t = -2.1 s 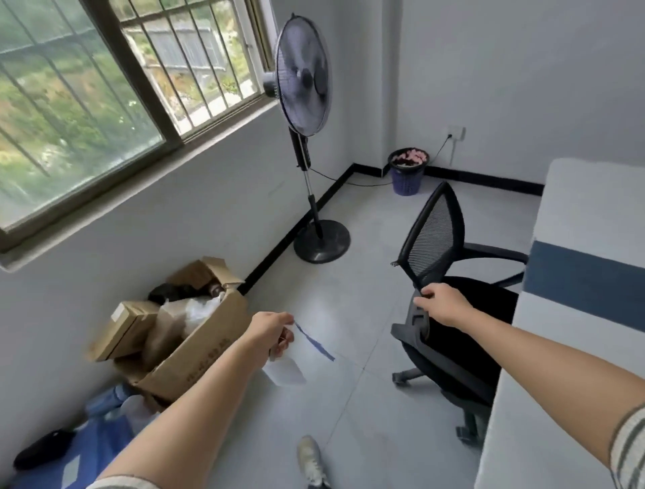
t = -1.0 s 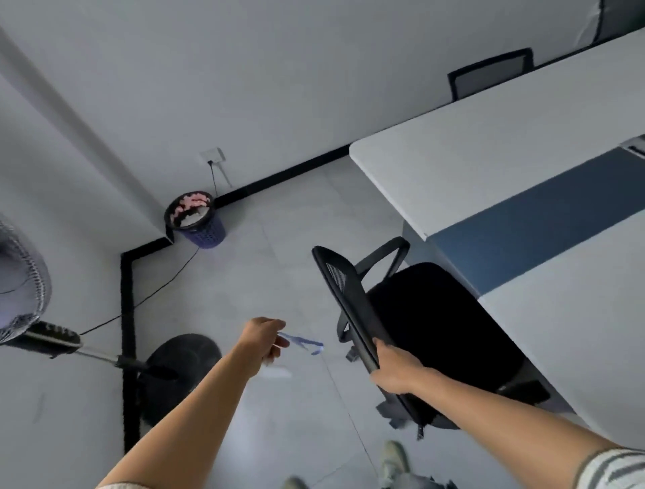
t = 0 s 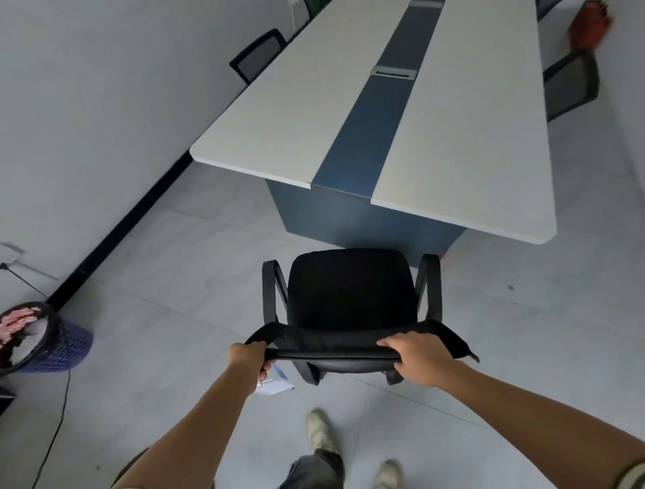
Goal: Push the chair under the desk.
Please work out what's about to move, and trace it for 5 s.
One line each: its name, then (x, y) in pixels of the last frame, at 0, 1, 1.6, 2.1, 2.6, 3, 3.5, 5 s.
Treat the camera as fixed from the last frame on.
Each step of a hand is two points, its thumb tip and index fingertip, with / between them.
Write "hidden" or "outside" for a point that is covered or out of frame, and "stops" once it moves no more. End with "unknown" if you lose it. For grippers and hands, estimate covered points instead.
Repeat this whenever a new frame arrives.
black mesh office chair: (353, 313) (344, 265) (343, 257) (359, 308) stops
black mesh office chair: (258, 55) (258, 55) (258, 55) (258, 55) (258, 55) (258, 55) (258, 55) (256, 81)
ID badge with blue lanyard: (274, 382) (256, 274) (189, 243) (70, 202) (69, 132) (89, 72) (120, 40) (228, 36)
left hand: (260, 351)/(257, 354) (257, 249)/(254, 251) (173, 231)/(181, 230) (64, 175)/(61, 179) (72, 110)/(71, 113) (92, 56)/(91, 58) (129, 27)/(128, 29) (238, 32)/(238, 36)
right hand: (391, 359)/(375, 337) (360, 280)/(350, 265) (249, 221)/(262, 218) (154, 173)/(170, 173) (152, 119)/(164, 121) (162, 76)/(172, 79) (182, 56)/(192, 61) (215, 64)/(227, 66)

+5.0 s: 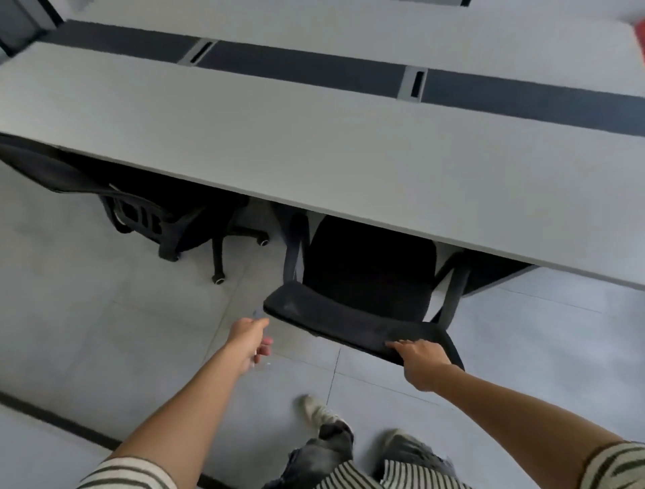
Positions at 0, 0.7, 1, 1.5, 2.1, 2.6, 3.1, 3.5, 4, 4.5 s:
black mesh office chair: (368, 292) (401, 372) (395, 349) (374, 283) (385, 272) (378, 273) (323, 257) stops
black mesh office chair: (151, 207) (151, 207) (151, 207) (151, 207) (151, 207) (151, 207) (151, 207) (82, 191) (74, 177) (67, 175)
ID badge with blue lanyard: (262, 358) (342, 477) (323, 438) (292, 303) (304, 268) (253, 262) (67, 292) outside outside outside
left hand: (264, 322)/(264, 329) (324, 439)/(323, 443) (313, 406)/(315, 409) (282, 286)/(291, 279) (300, 256)/(309, 248) (234, 239)/(243, 233) (48, 257)/(51, 257) outside outside outside
right hand: (411, 357)/(386, 336) (499, 484)/(462, 443) (483, 450)/(448, 413) (424, 337)/(400, 311) (437, 299)/(419, 278) (352, 248)/(350, 235) (193, 221)/(193, 215) (48, 180)/(55, 169) (14, 181)/(41, 160) (41, 181)/(45, 170)

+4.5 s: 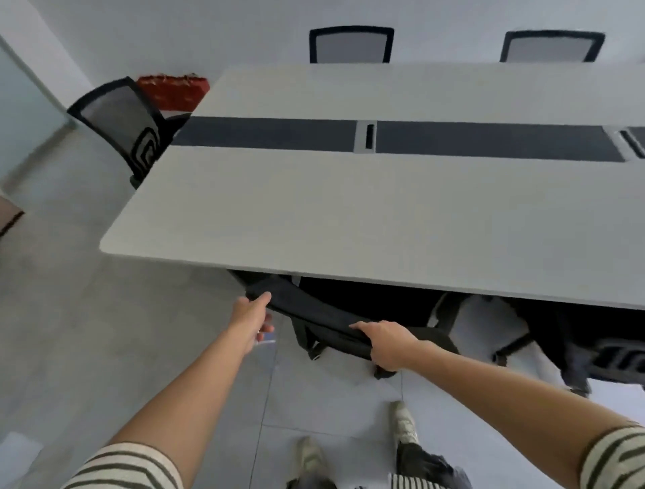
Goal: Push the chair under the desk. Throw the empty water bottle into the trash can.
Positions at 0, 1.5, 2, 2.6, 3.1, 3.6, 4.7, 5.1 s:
black mesh office chair: (348, 318) (393, 377) (369, 333) (361, 306) (357, 314) (357, 314) hidden hidden
ID badge with blue lanyard: (266, 339) (307, 461) (289, 366) (295, 328) (171, 366) outside outside outside
left hand: (267, 294)/(263, 304) (295, 415)/(289, 429) (285, 323)/(283, 330) (294, 288)/(295, 292) (148, 327)/(153, 328) outside outside outside
right hand: (374, 345)/(350, 322) outside/(410, 440) (410, 368)/(390, 342) (413, 331)/(404, 307) (253, 298)/(249, 283) (5, 337)/(7, 321) outside outside

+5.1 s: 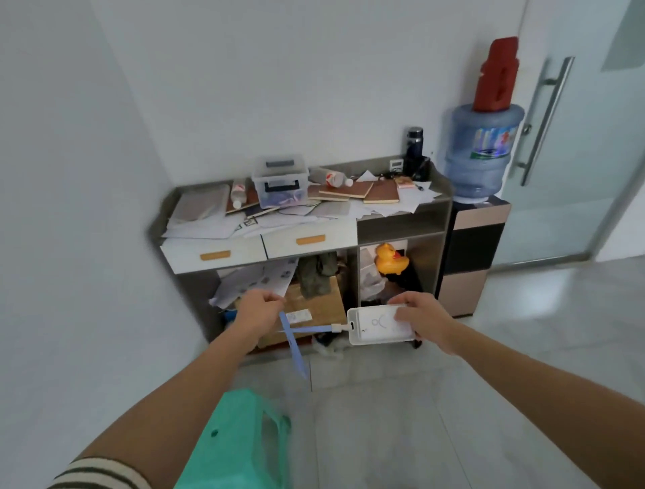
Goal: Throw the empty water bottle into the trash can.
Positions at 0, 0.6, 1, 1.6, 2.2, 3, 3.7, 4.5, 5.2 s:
ID badge with blue lanyard: (373, 325) (328, 167) (308, 131) (293, 162) (292, 176) (289, 174) (289, 174) hidden hidden
clear plastic box lid: (200, 208) (200, 208) (200, 208) (200, 208) (200, 208) (200, 208) (191, 198) (266, 155) (279, 166)
left hand: (279, 304)/(287, 308) (261, 137)/(269, 132) (252, 105)/(257, 100) (275, 183)/(273, 186) (280, 182)/(277, 189) (217, 184)/(218, 188) (187, 216)/(188, 217) (240, 167)/(240, 171) (251, 174)/(248, 175)
right hand: (397, 311)/(389, 305) (343, 160)/(337, 163) (321, 129)/(319, 126) (289, 151)/(286, 150) (288, 172)/(289, 170) (240, 154)/(238, 156) (209, 184)/(215, 186) (285, 149)/(286, 150) (298, 159)/(299, 162)

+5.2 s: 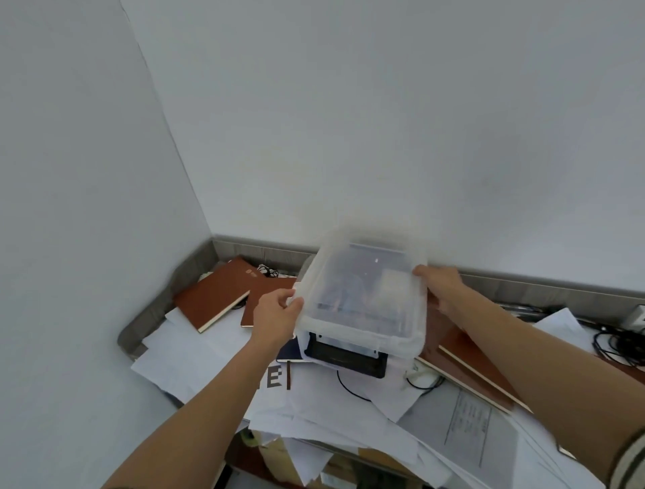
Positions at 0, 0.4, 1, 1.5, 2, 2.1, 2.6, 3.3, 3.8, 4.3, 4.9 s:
clear plastic storage box with black latches: (363, 318) (354, 322) (344, 318) (348, 313) (342, 314) (340, 314) (337, 319) (326, 309) outside outside outside
clear plastic box lid: (365, 290) (356, 299) (346, 296) (348, 293) (342, 292) (339, 295) (336, 307) (322, 299) outside outside outside
left hand: (299, 298)/(297, 291) (292, 307)/(290, 326) (271, 292)/(271, 304) (296, 295)/(269, 300) (283, 293)/(258, 282) (278, 296)/(254, 283) (271, 302)/(248, 285) (237, 293)/(224, 287) outside outside outside
right hand: (412, 274)/(413, 277) (409, 297)/(411, 296) (388, 300)/(393, 304) (386, 303)/(393, 315) (393, 284)/(398, 308) (421, 270)/(422, 294) (388, 276)/(405, 280) (373, 257)/(391, 258) (200, 419)/(222, 415) outside outside

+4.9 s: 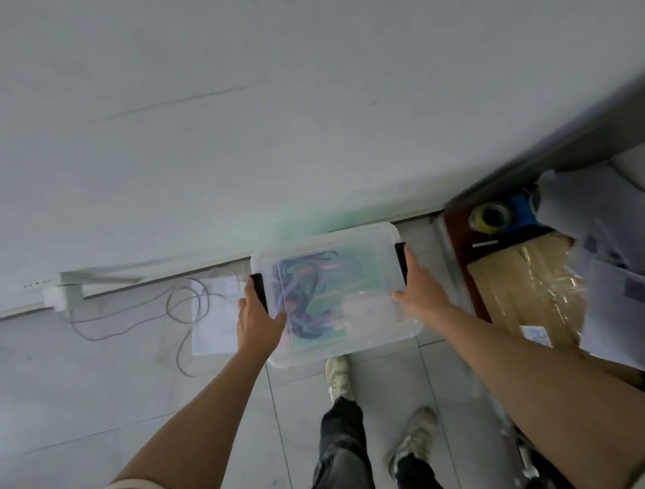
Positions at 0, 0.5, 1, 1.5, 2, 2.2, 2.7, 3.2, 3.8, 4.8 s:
left hand: (285, 313)/(252, 278) (300, 297)/(293, 285) outside outside outside outside unknown
right hand: (394, 291)/(406, 245) (424, 289)/(428, 266) outside unknown

